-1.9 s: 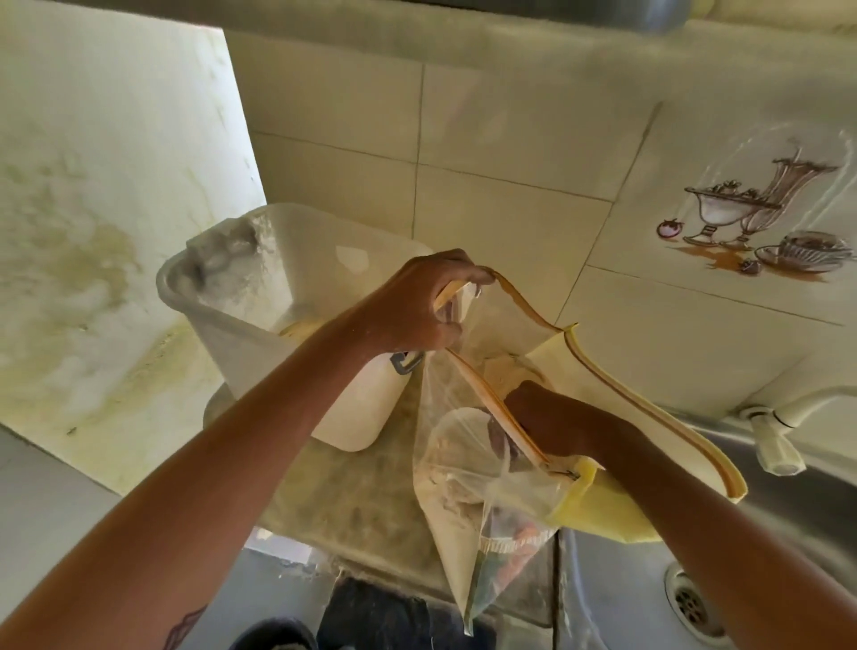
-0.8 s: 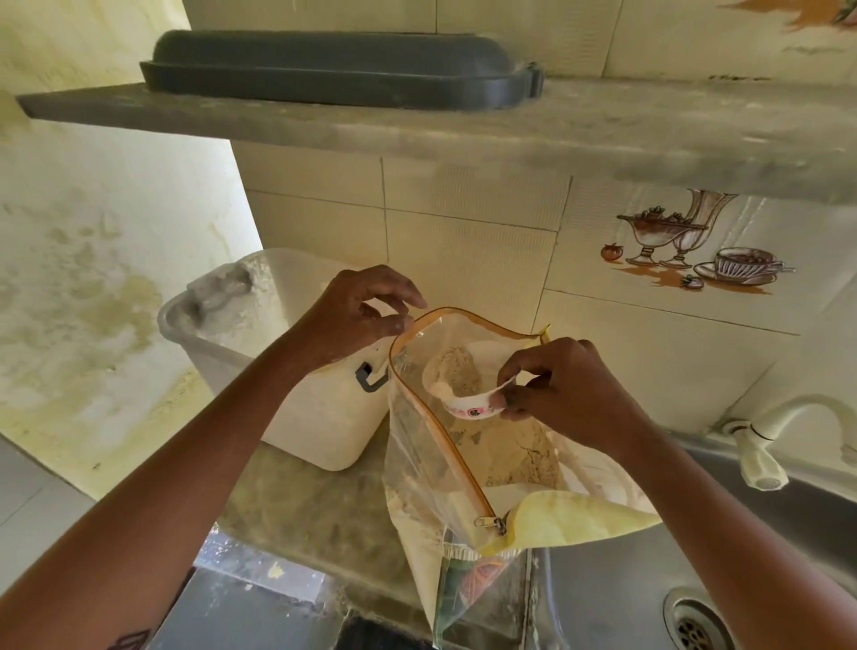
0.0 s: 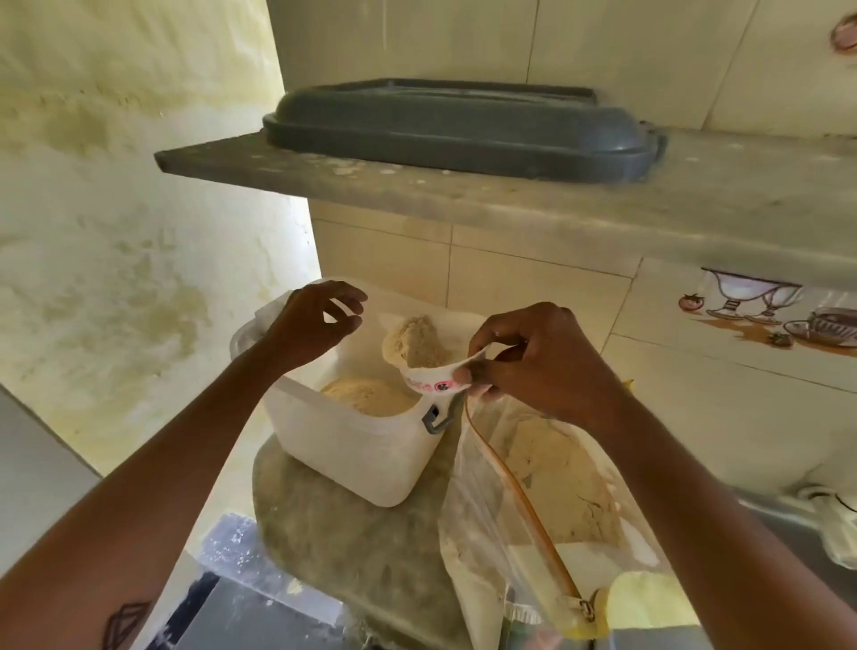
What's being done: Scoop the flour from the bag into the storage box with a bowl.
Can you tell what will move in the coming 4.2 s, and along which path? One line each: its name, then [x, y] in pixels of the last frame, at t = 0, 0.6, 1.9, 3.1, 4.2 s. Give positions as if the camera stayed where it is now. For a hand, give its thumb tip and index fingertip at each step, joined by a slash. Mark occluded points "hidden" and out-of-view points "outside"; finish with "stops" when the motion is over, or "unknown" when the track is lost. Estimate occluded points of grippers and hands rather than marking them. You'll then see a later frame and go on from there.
small white bowl with pink pattern: [434, 357] [368, 344] [370, 399] [380, 348] [561, 499]
left hand: [357, 320]/[364, 305] [318, 323]/[324, 310] [322, 320]/[323, 320] [324, 317]/[331, 315] [482, 422]/[515, 375]
right hand: [460, 382]/[470, 366] [364, 358]/[388, 355] [366, 393]/[393, 384] [391, 357]/[407, 346] [567, 509]/[578, 492]

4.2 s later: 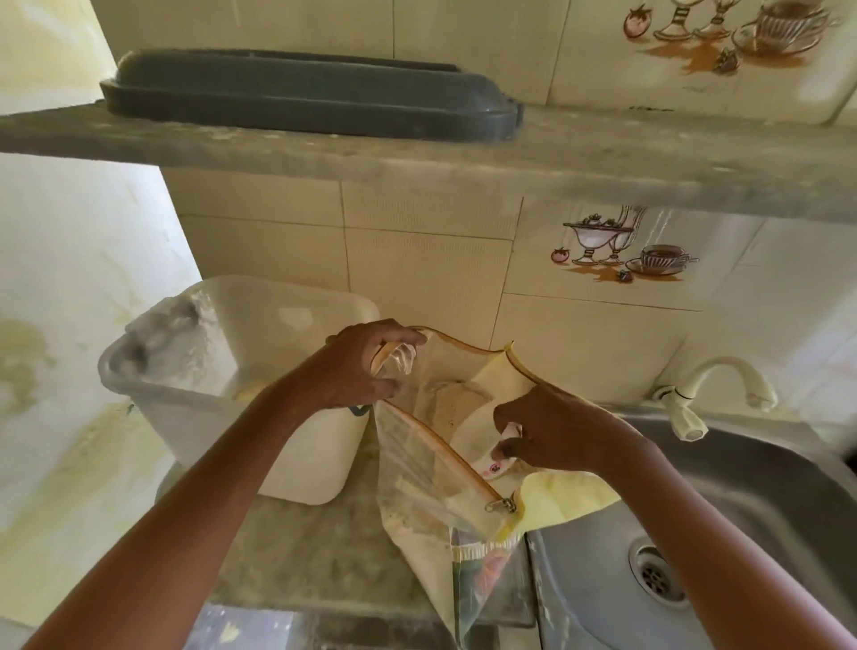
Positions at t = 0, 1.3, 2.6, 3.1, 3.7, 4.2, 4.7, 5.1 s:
small white bowl with pink pattern: [485, 442] [432, 490] [452, 405] [458, 394] [422, 363] [300, 335] [286, 367] [300, 392]
clear flour bag with yellow zipper trim: [475, 469] [480, 461] [476, 462] [476, 466] [468, 452] stops
left hand: [405, 391]/[427, 340] [409, 387]/[417, 320] [412, 392]/[435, 342] [406, 382]/[423, 338] [342, 300]/[359, 296] [222, 314]/[225, 301] [209, 310]/[220, 309] [218, 312]/[224, 315]
right hand: [491, 448]/[498, 433] [461, 456]/[458, 458] [479, 410]/[472, 408] [480, 410]/[488, 397] [446, 382]/[455, 364] [320, 356]/[332, 338] [298, 368]/[302, 358] [288, 383]/[303, 368]

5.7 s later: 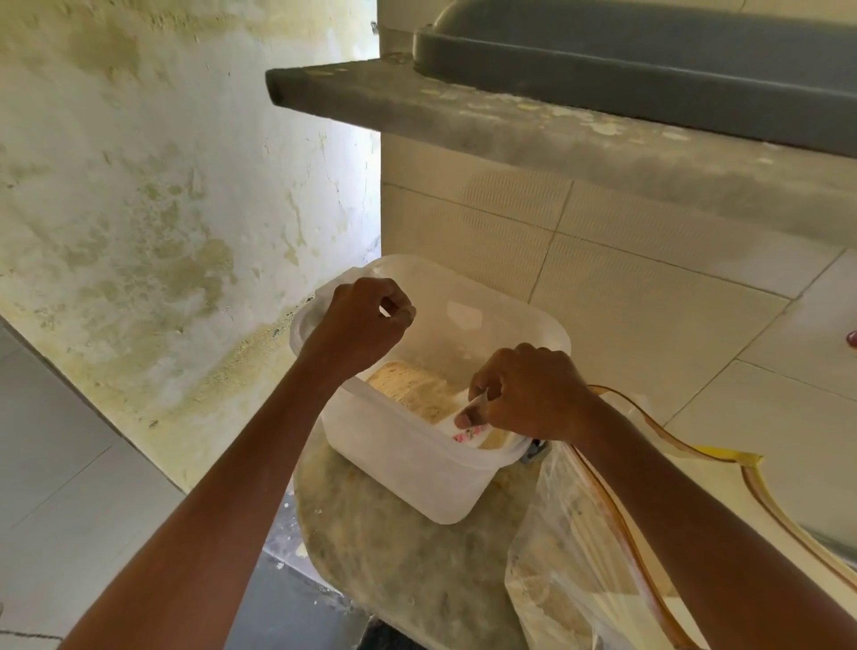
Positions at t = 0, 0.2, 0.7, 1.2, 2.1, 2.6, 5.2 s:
small white bowl with pink pattern: [463, 418] [463, 419] [453, 411] [460, 419] [453, 368] [622, 425] hidden
clear flour bag with yellow zipper trim: [636, 550] [636, 550] [636, 550] [636, 550] [636, 550] [636, 550] [629, 517]
left hand: [407, 308]/[412, 316] [408, 309]/[413, 319] [409, 308]/[413, 318] [411, 308]/[415, 318] [412, 302]/[422, 300] [534, 340]/[550, 340] [562, 432]/[610, 370]
right hand: [451, 410]/[473, 396] [449, 412]/[470, 394] [450, 402]/[473, 390] [454, 404]/[472, 383] [470, 395]/[485, 370] [664, 466]/[675, 438] unknown

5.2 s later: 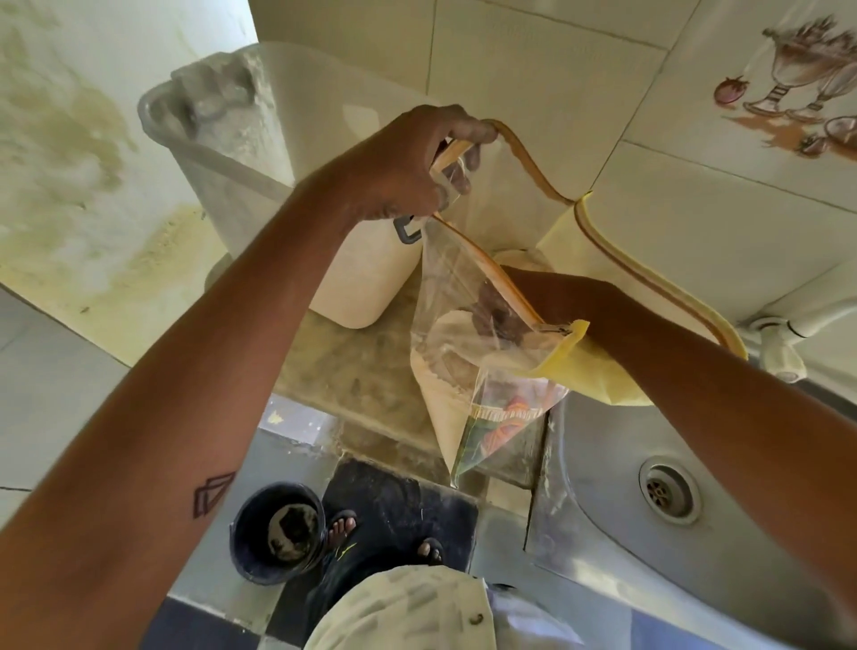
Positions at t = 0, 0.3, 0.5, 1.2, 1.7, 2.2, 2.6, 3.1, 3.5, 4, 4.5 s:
small white bowl with pink pattern: hidden [472, 327] [483, 293] [526, 243] [518, 204] [351, 113] [331, 158] [329, 177] [338, 197] [340, 195] [331, 126]
clear flour bag with yellow zipper trim: [525, 311] [530, 309] [520, 320] [510, 323] [503, 328] stops
left hand: [439, 204]/[485, 135] [441, 201]/[487, 135] [446, 207]/[492, 144] [451, 225]/[503, 171] [432, 118]/[443, 107] [263, 104]/[258, 87] [251, 96]/[254, 86] [258, 105]/[251, 97] [258, 108]/[256, 108] [262, 113]/[259, 115] [237, 83]/[244, 72]

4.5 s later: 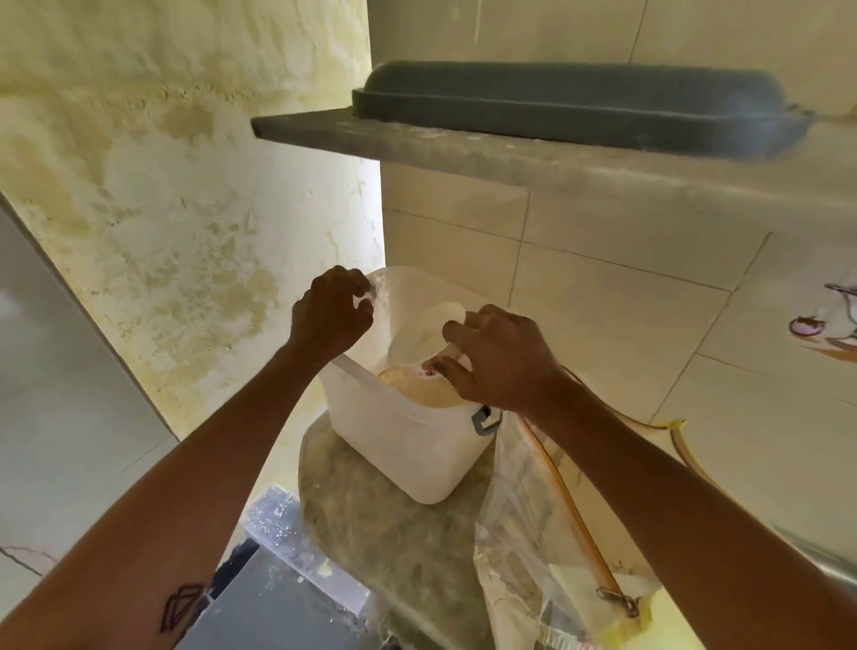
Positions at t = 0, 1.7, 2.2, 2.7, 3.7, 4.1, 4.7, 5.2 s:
small white bowl with pink pattern: [428, 342] hidden [536, 552] [573, 505] [575, 414] [452, 337] [419, 370] [430, 394]
clear flour bag with yellow zipper trim: [583, 523] [608, 533] [610, 529] [603, 545] [612, 542] stops
left hand: [365, 303]/[372, 295] [538, 416]/[596, 367] [546, 417]/[593, 361] [531, 416]/[600, 378] [510, 285]/[518, 299] [386, 286]/[392, 278] [381, 295]/[383, 294] [380, 296]/[383, 304]

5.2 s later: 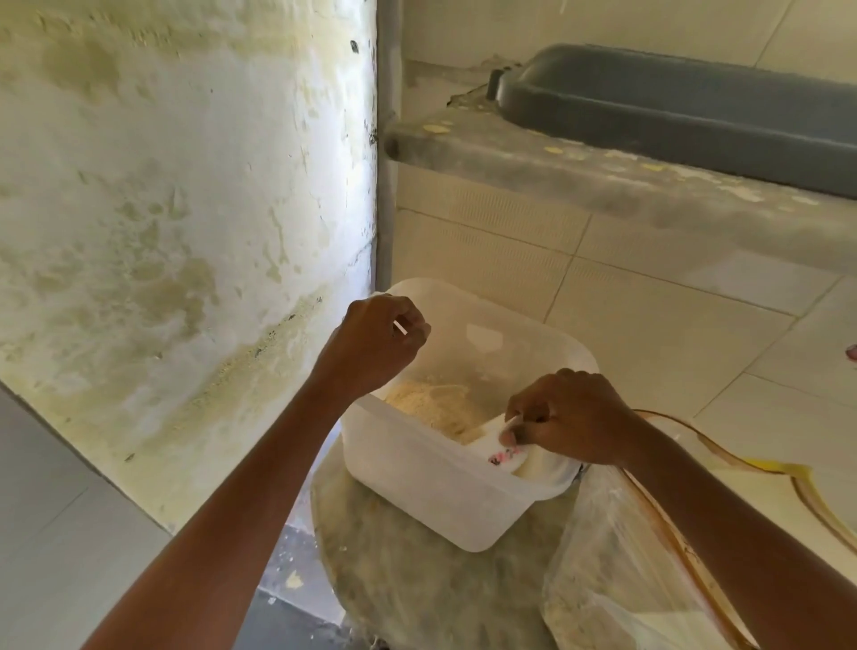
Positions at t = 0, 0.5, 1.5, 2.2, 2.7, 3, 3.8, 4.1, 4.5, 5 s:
small white bowl with pink pattern: [495, 442] [485, 433] [763, 564] [645, 520] [642, 486] [649, 480] [686, 511] [720, 530] [796, 559] [685, 450]
clear flour bag with yellow zipper trim: [669, 556] [669, 556] [669, 581] [700, 586] [710, 601] [711, 600] [713, 596] [738, 613] [748, 626] [748, 626]
left hand: [422, 325]/[425, 335] [421, 323]/[423, 331] [683, 467]/[684, 438] [668, 463]/[735, 431] [678, 479]/[757, 446] [677, 480]/[749, 443] [672, 457]/[716, 421] [706, 460]/[754, 442] [705, 415]/[721, 389] [507, 327]/[522, 309]
right hand: [494, 425]/[504, 415] [495, 426]/[505, 416] [804, 577]/[803, 571] [655, 503]/[662, 502] [637, 471]/[652, 489] [656, 483]/[658, 482] [685, 571]/[707, 553] [747, 597]/[765, 582] [839, 619]/outside [717, 497]/[734, 478]

